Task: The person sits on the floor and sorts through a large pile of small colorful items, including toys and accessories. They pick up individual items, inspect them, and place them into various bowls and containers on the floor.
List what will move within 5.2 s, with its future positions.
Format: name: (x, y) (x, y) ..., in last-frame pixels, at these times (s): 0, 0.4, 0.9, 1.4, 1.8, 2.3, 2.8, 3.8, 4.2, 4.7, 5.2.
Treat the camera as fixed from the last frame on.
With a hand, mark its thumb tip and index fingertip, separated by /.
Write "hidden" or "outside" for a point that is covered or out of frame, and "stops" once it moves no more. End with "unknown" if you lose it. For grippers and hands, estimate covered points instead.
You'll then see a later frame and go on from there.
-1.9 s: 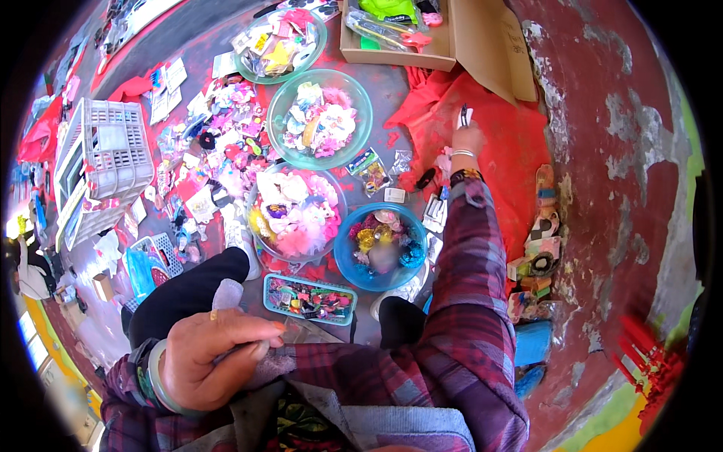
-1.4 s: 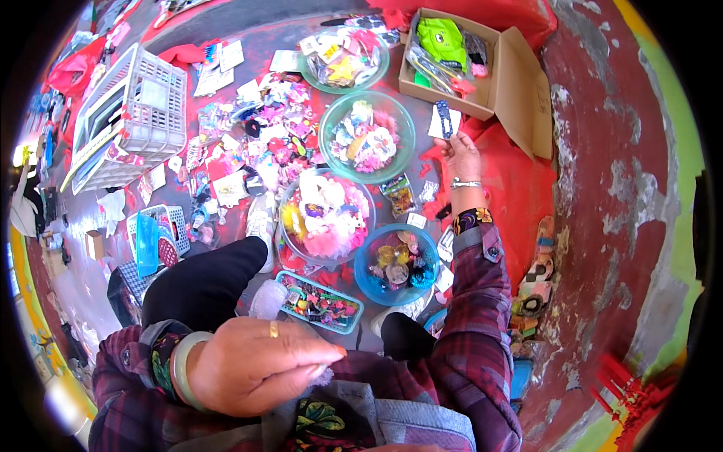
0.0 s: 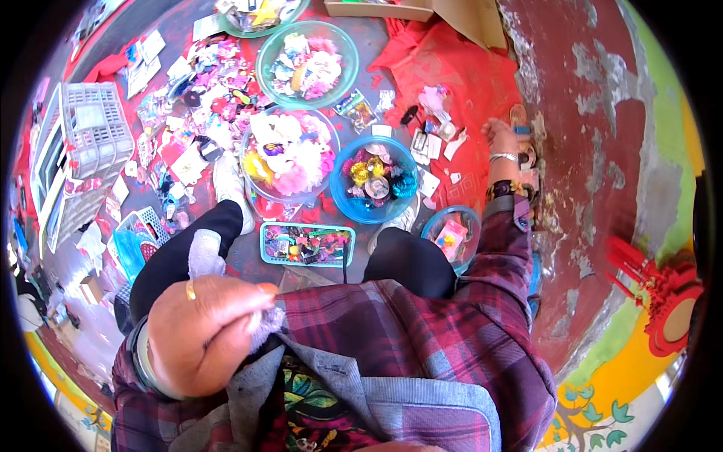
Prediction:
black oval hair clip: (409, 114) (411, 111) (399, 118) (426, 119) (485, 192) (457, 327) hidden hidden hidden hidden hidden
white accessory card: (427, 182) (427, 182) (427, 182) (427, 182) (427, 182) (427, 182) (427, 182) (431, 168) (445, 173) (434, 179) (440, 185)
lavender fuzzy hair accessory: (207, 255) (312, 283) (330, 274) (328, 283) (316, 292) (292, 267) (291, 247) (349, 269) (346, 279) (338, 288) (343, 290)
left hand: (245, 311)/(264, 290) (304, 255)/(321, 235) (317, 250)/(337, 229) (316, 257)/(336, 235) (311, 255)/(325, 235) (308, 228)/(324, 211) (307, 210)/(318, 193) (344, 238)/(359, 218) (338, 251)/(356, 230) (332, 257)/(350, 239) (335, 264)/(353, 245)
right hand: (491, 120)/(487, 119) (407, 116)/(417, 113) (406, 117)/(411, 119) (426, 122)/(426, 117) (493, 177)/(480, 184) (459, 329)/(459, 327) (437, 309)/(438, 308) (436, 180)/(438, 176) (445, 186)/(446, 176) (444, 198)/(448, 190) (448, 205)/(454, 196)

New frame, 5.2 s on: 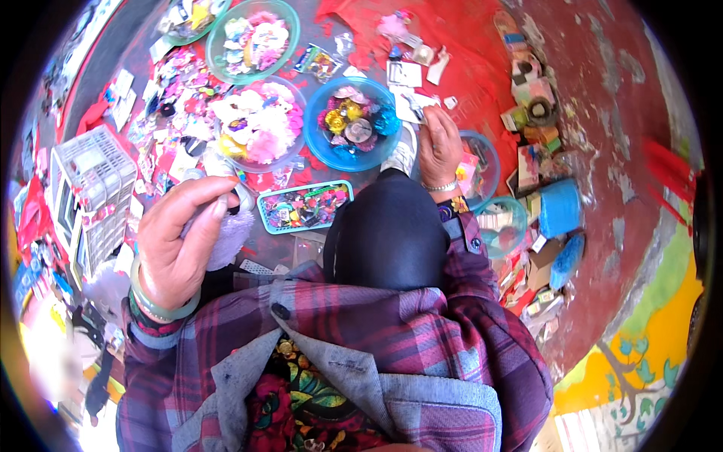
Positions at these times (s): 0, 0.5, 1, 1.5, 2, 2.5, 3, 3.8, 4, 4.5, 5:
white accessory card: (411, 106) (363, 86) (305, 52) outside outside stops
pale pink fluffy hair accessory: (392, 25) (392, 25) (392, 25) (392, 25) (392, 25) (392, 25) (387, 30) (278, 84) (264, 101) hidden hidden
lavender fuzzy hair accessory: (230, 234) (178, 210) (150, 229) (139, 229) (126, 234) (146, 199) (182, 157) (169, 201) (163, 202) (159, 199) (173, 183)
left hand: (216, 207)/(229, 183) (242, 252)/(247, 223) (211, 287)/(203, 256) (188, 292)/(175, 264) (173, 284)/(156, 259) (203, 258)/(200, 224) (238, 205)/(245, 171) (233, 251)/(232, 218) (221, 256)/(218, 223) (211, 255)/(214, 224) (224, 241)/(231, 206)
right hand: (425, 126)/(426, 113) (378, 81)/(378, 73) (311, 45)/(311, 38) outside (260, 25)/(264, 23) (451, 68)/(453, 65) (401, 41)/(406, 28) (299, 82)/(295, 70) (283, 97)/(280, 94) (308, 74)/(307, 66) (393, 48)/(396, 44)

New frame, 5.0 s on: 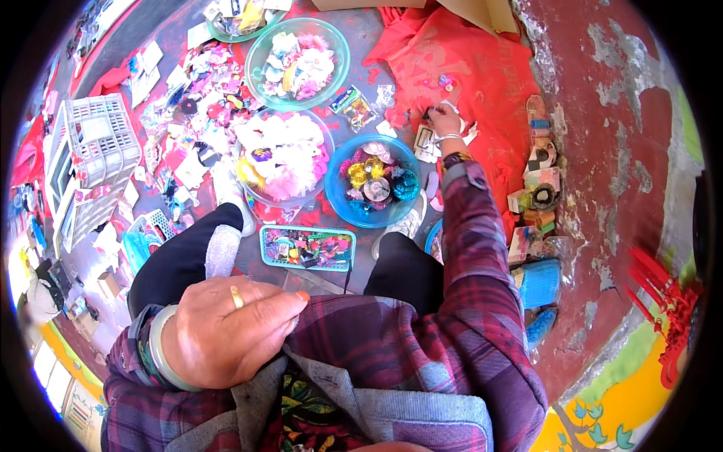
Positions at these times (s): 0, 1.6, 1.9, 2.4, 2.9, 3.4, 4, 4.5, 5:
lavender fuzzy hair accessory: (223, 252) (220, 243) (217, 248) (216, 247) (246, 232) (234, 243) (213, 259) (200, 271) (197, 284)
small dark blue hair clip: (428, 114) (423, 99) (394, 93) (413, 100) (429, 107) (442, 113) (417, 106) (411, 132) (372, 118)
small pink and purple trinket: (446, 82) (409, 77) (383, 71) hidden hidden hidden hidden hidden hidden
small white earring card: (443, 108) (443, 108) (443, 108) (443, 108) (442, 98) (440, 88) (422, 86) (416, 112) (371, 97)
left hand: (275, 322)/(294, 300) (286, 309)/(300, 287) (277, 316)/(293, 296) (266, 313)/(283, 293) (292, 301)/(314, 275) (286, 311)/(306, 288) (275, 325)/(288, 305) (270, 338)/(279, 322) (270, 359)/(275, 341)
right hand: (428, 110)/(432, 106) (420, 82)/(411, 72) (389, 72)/(378, 63) (454, 127)/(452, 124) (451, 107)/(452, 101) (449, 97)/(437, 87) (434, 82)/(416, 83) (424, 116)/(413, 110) (387, 101)/(377, 100)

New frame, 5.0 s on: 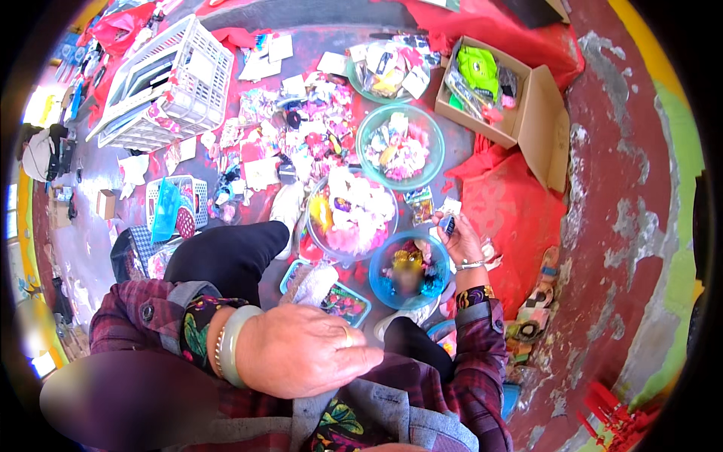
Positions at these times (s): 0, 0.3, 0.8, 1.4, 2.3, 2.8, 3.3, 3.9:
white accessory card: (416, 81) (416, 81) (416, 81) (416, 81) (416, 81) (419, 96) (418, 103) (408, 76)
lavender fuzzy hair accessory: (315, 286) (292, 277) (238, 228) (258, 256) (278, 216) (276, 189) (272, 176) (255, 196)
small dark blue hair clip: (447, 225) (420, 148) (402, 68) hidden hidden hidden hidden hidden
small white earring card: (451, 208) (422, 132) (406, 53) hidden hidden hidden hidden hidden
green bowl of fabric hair accessories: (400, 146) (400, 146) (400, 146) (400, 146) (429, 163) (435, 147) stops
left hand: (355, 368)/(376, 354) (338, 364)/(362, 350) (275, 306)/(298, 286) (297, 344)/(321, 329) (321, 292)/(344, 270) (316, 258)/(341, 231) (312, 237)/(337, 211) (291, 262)/(318, 239)
right hand: (458, 215)/(450, 211) (425, 139)/(422, 139) (410, 61)/(407, 68) (488, 189)/(484, 190) (462, 173)/(468, 167) (411, 108)/(423, 106) (418, 109)/(420, 114) (419, 86)/(432, 83)

